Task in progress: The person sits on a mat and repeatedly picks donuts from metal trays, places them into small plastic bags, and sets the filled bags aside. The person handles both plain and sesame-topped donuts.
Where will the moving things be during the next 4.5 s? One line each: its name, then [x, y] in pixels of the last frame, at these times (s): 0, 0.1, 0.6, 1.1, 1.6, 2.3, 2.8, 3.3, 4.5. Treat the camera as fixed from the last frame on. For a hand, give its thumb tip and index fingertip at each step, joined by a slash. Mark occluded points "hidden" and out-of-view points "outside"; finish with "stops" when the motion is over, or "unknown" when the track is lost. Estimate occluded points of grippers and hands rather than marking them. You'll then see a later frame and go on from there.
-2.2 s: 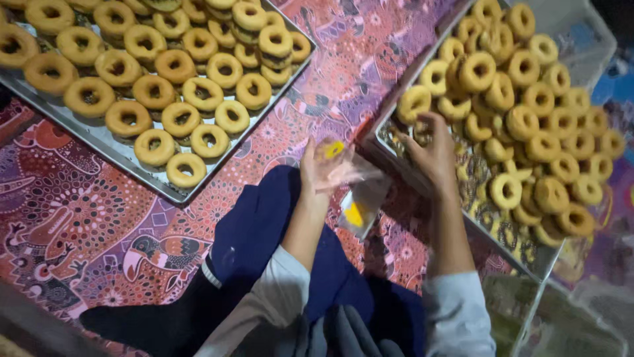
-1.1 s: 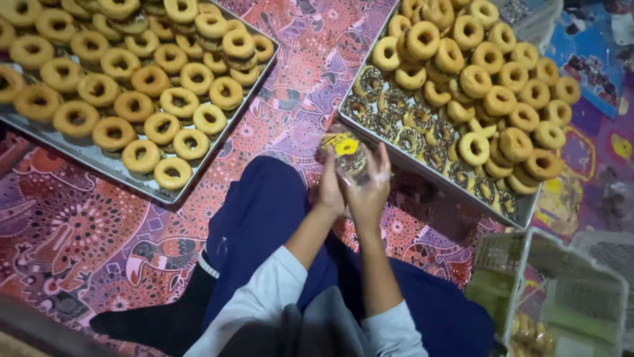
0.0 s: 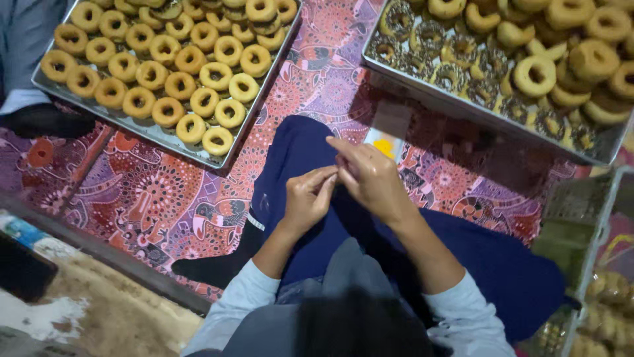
chocolate sprinkle donut: [338, 176] [335, 181] [332, 182] [329, 183] [326, 183] [318, 177] [329, 184] [401, 177] [404, 182]
clear plastic bag with yellow logo: [342, 172] [340, 178] [336, 177] [331, 176] [327, 176] [318, 176] [329, 182] [400, 177] [403, 182]
clear plastic bag with yellow logo: hidden hidden hidden hidden hidden hidden hidden [364, 160] [449, 85]
left hand: [330, 176]/[333, 168] [325, 177]/[329, 170] [327, 176]/[330, 166] [332, 168]/[338, 160] [317, 166]/[324, 161] [302, 166]/[305, 167] [323, 185]/[319, 187] [364, 149]/[368, 146] [433, 58]/[438, 58]
right hand: [347, 163]/[341, 138] [366, 156]/[364, 132] [335, 178]/[335, 147] [339, 172]/[340, 145] [369, 164]/[376, 141] [339, 162]/[333, 157] [345, 184]/[354, 175] [401, 164]/[413, 158] [539, 62]/[602, 34]

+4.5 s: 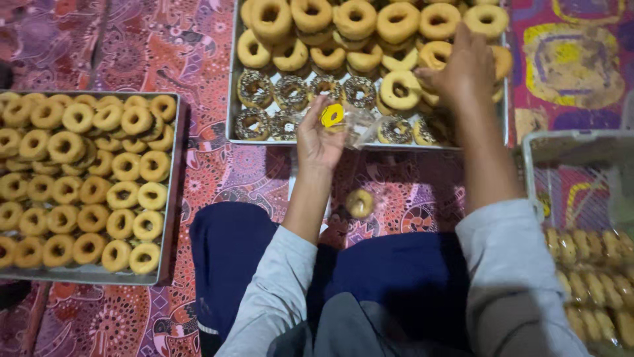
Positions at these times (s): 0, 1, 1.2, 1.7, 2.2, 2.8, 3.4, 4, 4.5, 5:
chocolate sprinkle donut: hidden [344, 162] [327, 182] [252, 281] [248, 287] [244, 293] [261, 299] [224, 250] [349, 214] hidden
clear plastic bag with yellow logo: [343, 122] [329, 156] [313, 179] [253, 278] [248, 281] [243, 284] [260, 297] [227, 251] [348, 215] hidden
left hand: [316, 103]/[321, 102] [362, 197]/[332, 169] [352, 224]/[334, 208] [230, 290]/[232, 286] [218, 286]/[220, 278] [215, 296]/[220, 286] [215, 303]/[207, 288] [207, 289]/[213, 294] [308, 206]/[305, 198] [331, 210]/[325, 193]
right hand: [417, 72]/[459, 29] [348, 184]/[351, 151] [334, 201]/[335, 168] [265, 274]/[262, 262] [220, 293]/[205, 280] [251, 294]/[253, 259] [255, 298]/[252, 270] [257, 265]/[260, 264] [353, 205]/[357, 197] [335, 189]/[345, 180]

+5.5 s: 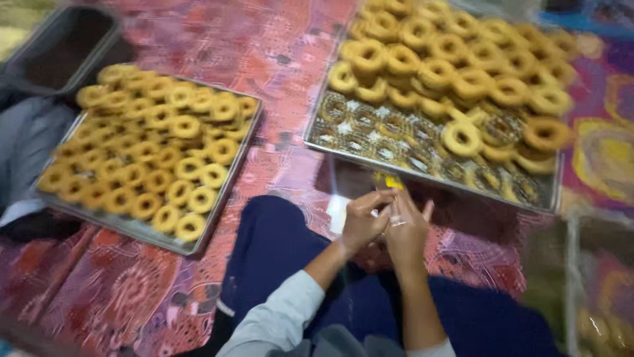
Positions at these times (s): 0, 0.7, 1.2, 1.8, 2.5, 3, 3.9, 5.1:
chocolate sprinkle donut: [503, 129] [503, 129] [387, 172] [343, 205] [283, 269] [287, 248] [280, 231] [447, 243]
clear plastic bag with yellow logo: [388, 186] [378, 156] [365, 147] [337, 201] [278, 251] [282, 243] [280, 227] [455, 237]
left hand: [391, 203]/[390, 192] [349, 135]/[368, 138] [343, 140]/[366, 129] [343, 229]/[332, 207] [265, 243]/[271, 241] [266, 242]/[271, 236] [255, 237]/[258, 241] [395, 213]/[391, 210]
right hand: [391, 208]/[393, 190] [480, 137]/[524, 107] [386, 184]/[402, 152] [361, 217]/[356, 198] [283, 250]/[285, 248] [304, 224]/[300, 209] [306, 228]/[307, 231] [475, 246]/[472, 236]

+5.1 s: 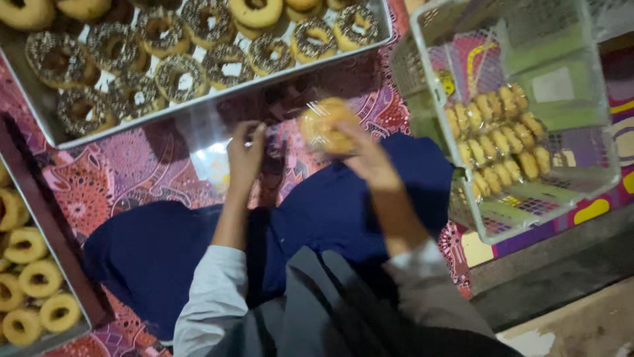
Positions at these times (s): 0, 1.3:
left hand: [256, 138]/[251, 134] [212, 146]/[205, 142]
right hand: [347, 124]/[342, 110] [439, 95]/[431, 73]

